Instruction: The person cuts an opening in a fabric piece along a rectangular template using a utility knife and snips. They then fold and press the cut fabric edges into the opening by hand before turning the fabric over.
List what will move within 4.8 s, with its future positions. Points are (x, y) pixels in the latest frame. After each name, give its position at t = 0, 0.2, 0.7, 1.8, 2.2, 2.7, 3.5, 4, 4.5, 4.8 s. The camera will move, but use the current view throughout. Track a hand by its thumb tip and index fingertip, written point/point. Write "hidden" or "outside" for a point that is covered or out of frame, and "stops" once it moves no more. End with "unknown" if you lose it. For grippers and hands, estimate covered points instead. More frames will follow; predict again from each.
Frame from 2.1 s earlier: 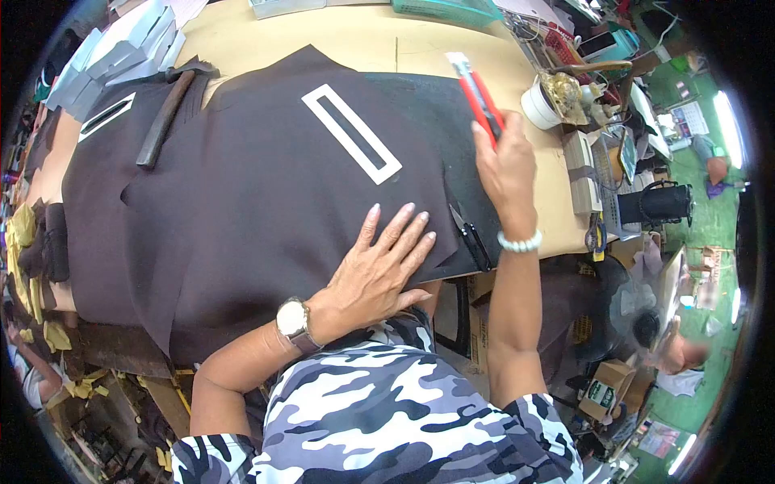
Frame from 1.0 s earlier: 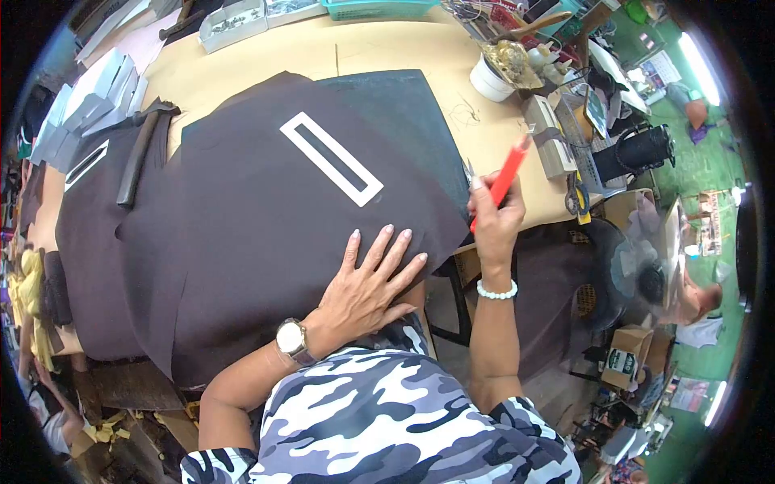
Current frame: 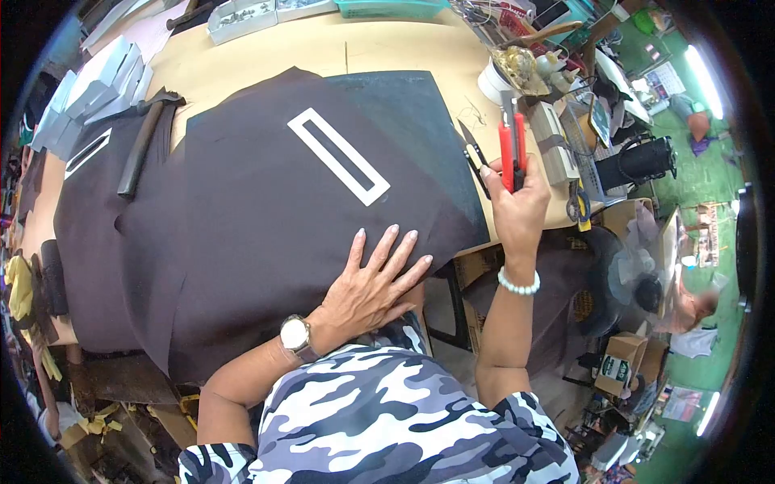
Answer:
red utility knife: (512, 145) (467, 186) (397, 153) (324, 138) (311, 121) (322, 136) (382, 191) (391, 94) (405, 109) (405, 109)
black thread snips: (476, 159) (423, 198) hidden hidden (434, 205) (434, 205) (434, 205) (434, 205) (445, 193) (427, 182)
dark brown fabric piece with white rectangular frame: (297, 215) (294, 217) (283, 220) (272, 210) (272, 210) (272, 210) (272, 210) (291, 212) (306, 221) (325, 238)
left hand: (414, 312)/(428, 261) (412, 313)/(428, 260) (332, 162)/(301, 118) (339, 176)/(293, 124) (345, 181)/(294, 124) unknown
right hand: (487, 169)/(500, 165) (445, 208)/(462, 204) (398, 159)/(410, 167) (345, 156)/(329, 123) (331, 119)/(319, 107) (347, 140)/(330, 124) (414, 216)/(387, 175) (395, 108)/(410, 91) (449, 207)/(454, 192) (431, 168)/(417, 154)

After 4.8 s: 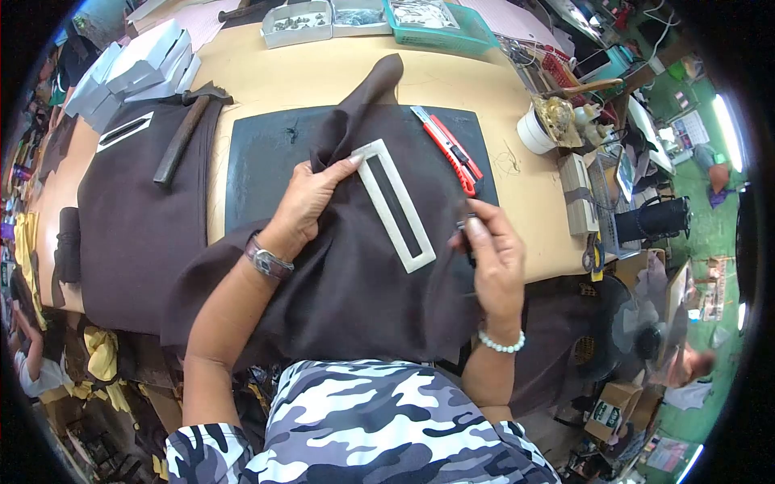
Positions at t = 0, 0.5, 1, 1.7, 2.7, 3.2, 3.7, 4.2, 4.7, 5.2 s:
black thread snips: (467, 230) (413, 207) (417, 219) (403, 210) (396, 226) (402, 230) (399, 246) (446, 184) (402, 269) (443, 221)
dark brown fabric piece with white rectangular frame: (357, 260) (361, 251) (362, 255) (364, 260) (364, 245) (367, 248) (372, 251) (370, 256) (296, 241) (137, 217)
left hand: (357, 155)/(352, 161) (370, 164)/(368, 160) (364, 166)/(365, 160) (372, 182)/(378, 176) (366, 202)/(368, 193) (373, 196)/(376, 191) (390, 209)/(398, 200) (383, 212)/(390, 196) (310, 204)/(314, 84) (57, 97)/(52, 97)
right hand: (473, 218)/(462, 202) (420, 197)/(418, 195) (423, 205)/(423, 202) (406, 207)/(412, 203) (404, 231)/(407, 233) (407, 234)/(412, 234) (422, 229)/(413, 212) (423, 170)/(421, 171) (401, 279)/(392, 257) (447, 221)/(432, 210)

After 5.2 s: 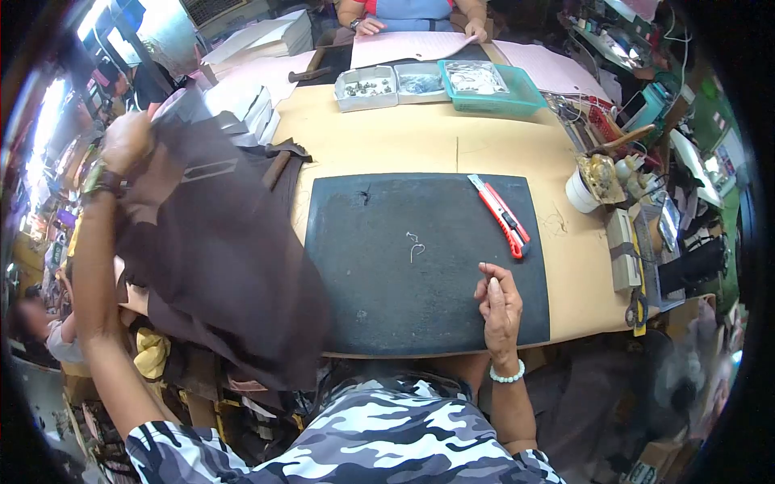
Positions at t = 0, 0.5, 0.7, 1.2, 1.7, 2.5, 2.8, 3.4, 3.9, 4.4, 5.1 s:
black thread snips: (488, 281) (492, 286) (470, 286) (458, 290) (442, 280) (447, 293) (448, 295) (451, 293) (505, 282) (508, 287) (512, 294)
dark brown fabric piece with white rectangular frame: (224, 248) (345, 239) (380, 252) (373, 258) (364, 254) (374, 244) (381, 242) (383, 242) (393, 249) (383, 253) (411, 254)
left hand: (149, 129)/(143, 127) (440, 232)/(446, 224) (446, 249)/(453, 241) (428, 265)/(436, 261) (415, 262)/(421, 254) (420, 275)/(423, 264) (424, 274)/(426, 261) (431, 271)/(432, 257) (427, 261)/(431, 252) (433, 265)/(439, 258) (434, 272)/(435, 262)
right hand: (492, 280)/(479, 270) (502, 276)/(487, 260) (480, 281)/(476, 273) (461, 277)/(462, 273) (442, 280)/(451, 273) (452, 289)/(457, 286) (456, 290)/(460, 287) (460, 285)/(460, 284) (500, 283)/(512, 270) (451, 273)/(450, 263) (332, 396)/(303, 392)

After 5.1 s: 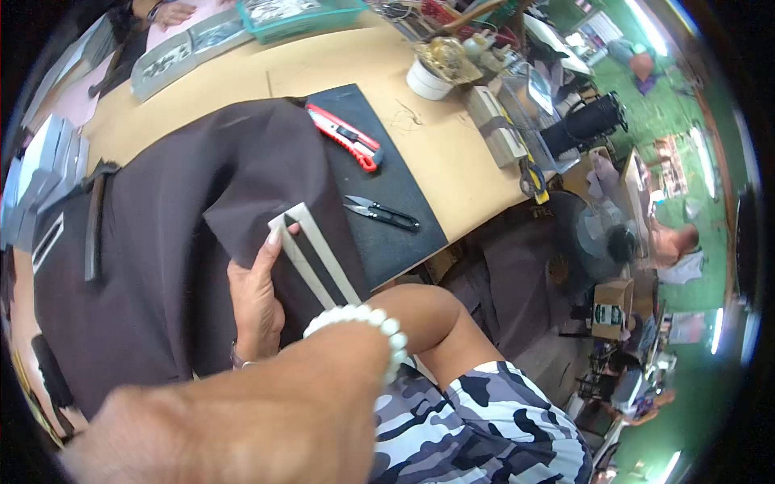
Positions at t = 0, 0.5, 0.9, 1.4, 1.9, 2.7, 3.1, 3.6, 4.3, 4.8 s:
dark brown fabric piece with white rectangular frame: (242, 224) (216, 239) (213, 255) (196, 266) (196, 260) (199, 255) (193, 257) (189, 259) (171, 249) (184, 163)
left hand: (276, 232)/(275, 219) (236, 222)/(241, 206) (207, 262)/(205, 241) (274, 291)/(274, 277) (252, 293)/(256, 281) (226, 292)/(221, 282) (219, 294)/(208, 277) (215, 302)/(198, 274) (190, 342)/(194, 313) (52, 264)/(81, 205)
right hand: outside (295, 250)/(295, 217) (316, 272)/(303, 234) (309, 279)/(282, 255) (339, 283)/(310, 274) (301, 271)/(300, 204) (237, 279)/(220, 216) (254, 296)/(207, 207) (130, 167)/(139, 161) (268, 6)/(262, 19)

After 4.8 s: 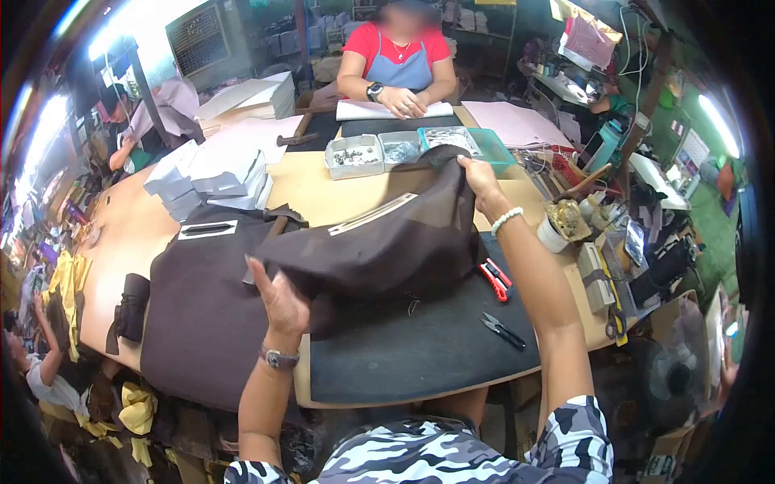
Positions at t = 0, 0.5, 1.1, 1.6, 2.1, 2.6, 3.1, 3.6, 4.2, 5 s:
dark brown fabric piece with white rectangular frame: (375, 248) (356, 110) (359, 313) (371, 315) stops
left hand: (256, 253)/(294, 232) (186, 86)/(188, 71) (272, 368)/(248, 331) (403, 318)/(398, 313) (399, 318)/(397, 317) (402, 317)/(398, 314) (400, 317)/(395, 315) (396, 326)/(397, 316) (391, 330)/(396, 324) (353, 341)/(347, 326)
right hand: (457, 155)/(450, 163) (534, 39)/(527, 34) (469, 328)/(487, 299) (425, 318)/(421, 304) (424, 321)/(422, 304) (425, 322)/(424, 305) (423, 320)/(423, 304) (426, 323)/(424, 306) (426, 313)/(427, 289) (410, 320)/(419, 280)

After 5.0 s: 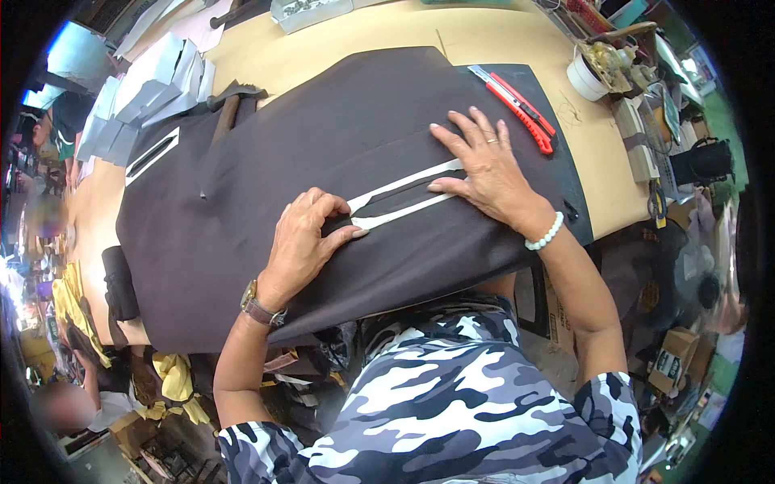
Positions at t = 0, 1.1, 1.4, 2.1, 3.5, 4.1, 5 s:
dark brown fabric piece with white rectangular frame: (375, 194) (375, 194) (375, 194) (363, 181) (218, 279) (221, 233) (219, 228)
left hand: (356, 231)/(344, 212) (356, 241)/(342, 219) (356, 243)/(343, 224) (272, 209)/(271, 196) (96, 230)/(95, 225) (155, 156)/(132, 164) (132, 137)/(117, 148)
right hand: (430, 187)/(433, 128) (380, 194)/(368, 152) (382, 193)/(368, 153) (389, 168)/(377, 133) (215, 160)/(217, 151) (225, 108)/(233, 88) (217, 91)/(225, 76)

